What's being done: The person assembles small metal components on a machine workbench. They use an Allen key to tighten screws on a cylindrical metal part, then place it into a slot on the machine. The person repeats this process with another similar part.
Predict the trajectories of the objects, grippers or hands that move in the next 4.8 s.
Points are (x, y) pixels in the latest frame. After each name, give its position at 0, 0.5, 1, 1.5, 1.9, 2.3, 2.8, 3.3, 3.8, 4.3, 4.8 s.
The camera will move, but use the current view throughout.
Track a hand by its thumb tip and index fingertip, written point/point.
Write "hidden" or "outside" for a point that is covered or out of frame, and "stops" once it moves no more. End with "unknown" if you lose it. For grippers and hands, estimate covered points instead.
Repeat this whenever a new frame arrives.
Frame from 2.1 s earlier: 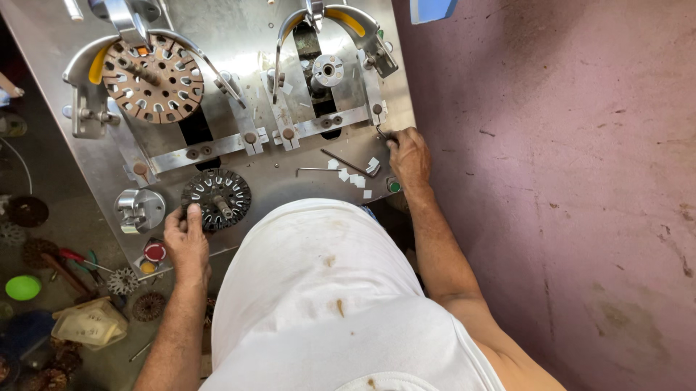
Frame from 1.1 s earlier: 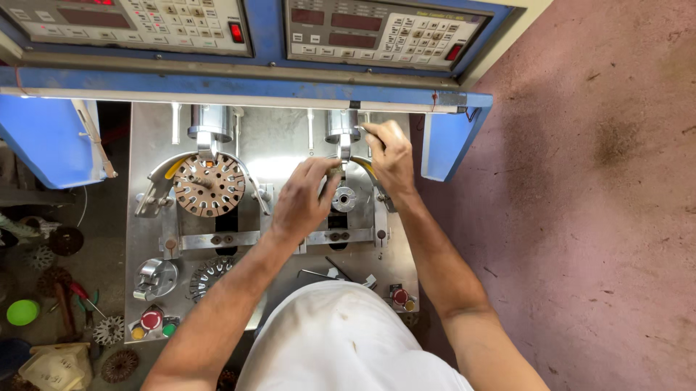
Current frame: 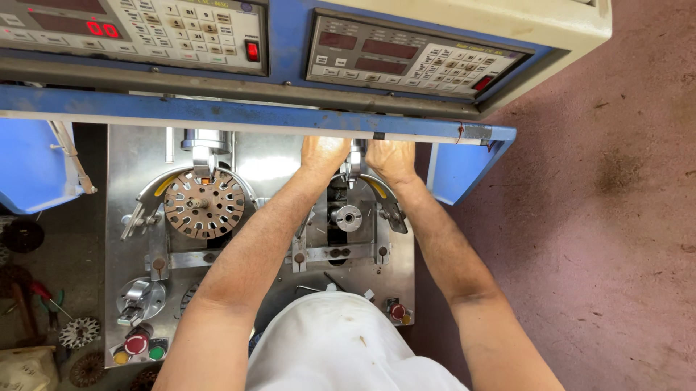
right hand: (376, 136)/(375, 127) (371, 117)/(374, 117) (355, 122)/(363, 124) (353, 127)/(362, 121) stops

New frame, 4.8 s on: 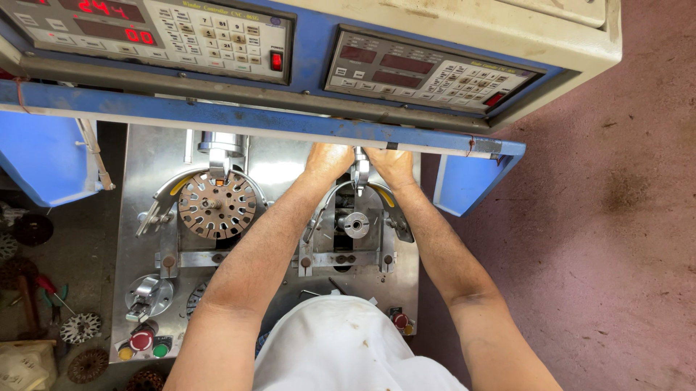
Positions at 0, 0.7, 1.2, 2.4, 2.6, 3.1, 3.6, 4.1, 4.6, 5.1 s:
small silver Allen key: hidden hidden hidden (420, 189) (426, 250) (396, 272) (432, 272) hidden hidden hidden
left hand: (349, 143)/(351, 137) (351, 141)/(352, 136) (347, 140)/(351, 135) (352, 145)/(354, 141) (346, 168)/(354, 159) (353, 195)/(361, 188) (362, 188)/(369, 181) (381, 151)/(359, 140) (383, 146)/(366, 143) (393, 160)/(379, 162)
right hand: (361, 139)/(370, 130) (365, 138)/(370, 129) (371, 140)/(376, 133) (405, 188)/(408, 185) (421, 244)/(425, 243) (399, 272)/(404, 265) (421, 264)/(421, 260) (364, 195)/(362, 202) (360, 191)/(358, 202) (359, 205)/(355, 214)

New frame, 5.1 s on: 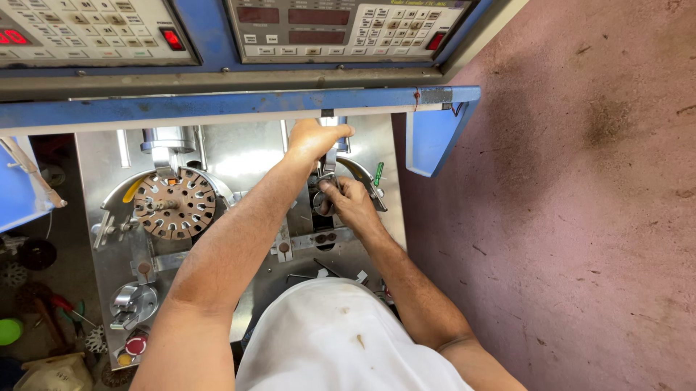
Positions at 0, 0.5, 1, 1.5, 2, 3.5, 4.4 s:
chrome cylindrical winding head: (331, 143) (334, 203) (291, 333) (285, 330) (283, 348) (291, 347) (292, 358)
left hand: (350, 132)/(338, 136) (336, 178)/(322, 168) (259, 324)/(291, 326) (263, 330)/(275, 314) (304, 379)/(269, 323) (300, 360)/(292, 330) (301, 370)/(296, 346)
right hand: (321, 186)/(320, 196) (326, 248)/(349, 220) (288, 351)/(297, 330) (273, 355)/(290, 332) (309, 346)/(303, 332) (305, 357)/(300, 343) (308, 363)/(309, 360)

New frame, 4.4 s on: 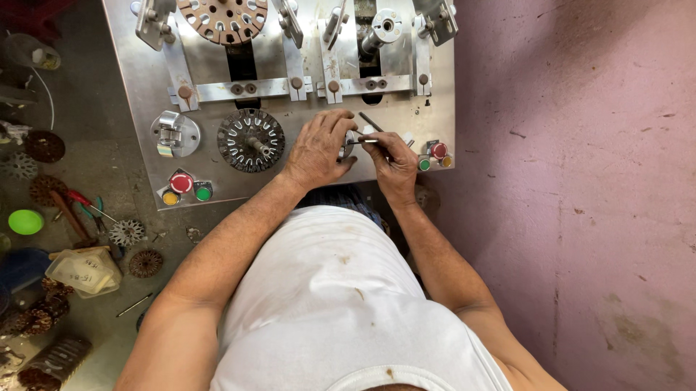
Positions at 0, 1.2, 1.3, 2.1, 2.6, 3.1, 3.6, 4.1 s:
small silver Allen key: (367, 140) (361, 140) (366, 131) (370, 142) (378, 140) (395, 130) hidden hidden
left hand: (353, 162)/(353, 127) (346, 151)/(344, 142) (346, 151)/(344, 141) (345, 154)/(344, 141) (344, 151)/(343, 145) (341, 139)/(339, 145) (373, 132)/(364, 132) (337, 148)/(338, 124)
right hand: (364, 144)/(368, 137) (352, 147)/(359, 140) (355, 147)/(363, 139) (356, 151)/(362, 139) (376, 144)/(381, 132) (392, 137)/(385, 132) (378, 135)/(377, 120) (404, 124)/(403, 116)

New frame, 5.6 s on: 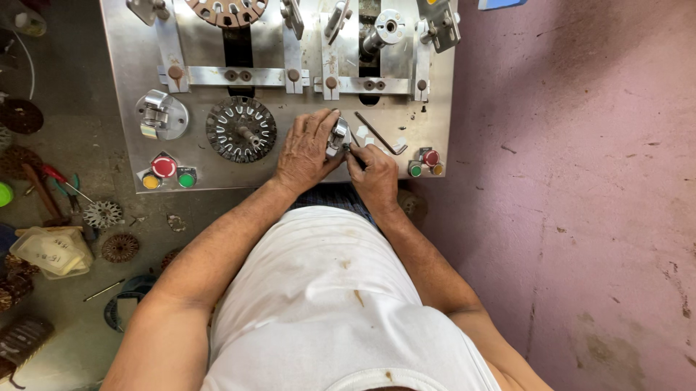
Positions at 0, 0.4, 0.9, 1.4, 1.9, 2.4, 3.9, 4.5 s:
small silver Allen key: (353, 154) (347, 148) (356, 155) (353, 146) (365, 130) (359, 141) stops
right hand: (348, 153)/(352, 147) (341, 147)/(344, 143) (344, 149)/(343, 142) (348, 154)/(346, 145) (362, 131)/(363, 123) (354, 144)/(361, 134) (350, 144)/(353, 134) (349, 142)/(352, 130)

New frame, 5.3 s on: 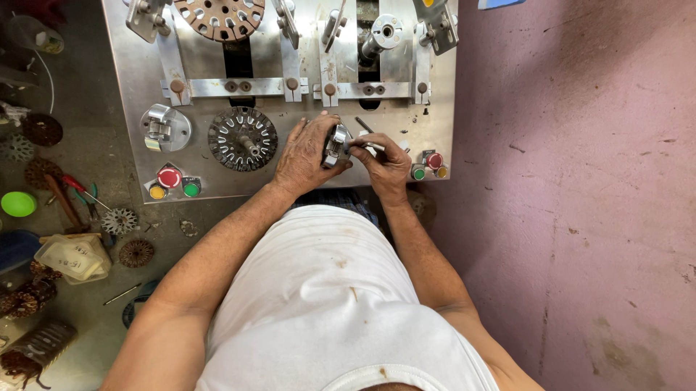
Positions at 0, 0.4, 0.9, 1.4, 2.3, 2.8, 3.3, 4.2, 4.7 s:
chrome cylindrical winding head: (337, 146) (339, 144) (335, 144) (343, 142) (352, 159) (356, 156) (351, 154) (391, 138) (405, 130)
small silver Allen key: (368, 144) (361, 145) (428, 126) hidden hidden hidden hidden hidden hidden
left hand: (351, 169)/(337, 121) (346, 171)/(339, 120) (344, 168)/(335, 115) (365, 171)/(337, 112) (327, 132)/(346, 132) (329, 131)/(348, 135) (325, 136)/(343, 139) (289, 138)/(289, 136) (291, 137)/(288, 131)
right hand: (354, 152)/(358, 140) (372, 142)/(371, 129) (421, 123)/(420, 114) (378, 174)/(382, 114) (371, 177)/(338, 130) (373, 179)/(340, 127) (371, 174)/(338, 125) (389, 166)/(387, 109) (392, 166)/(410, 100)

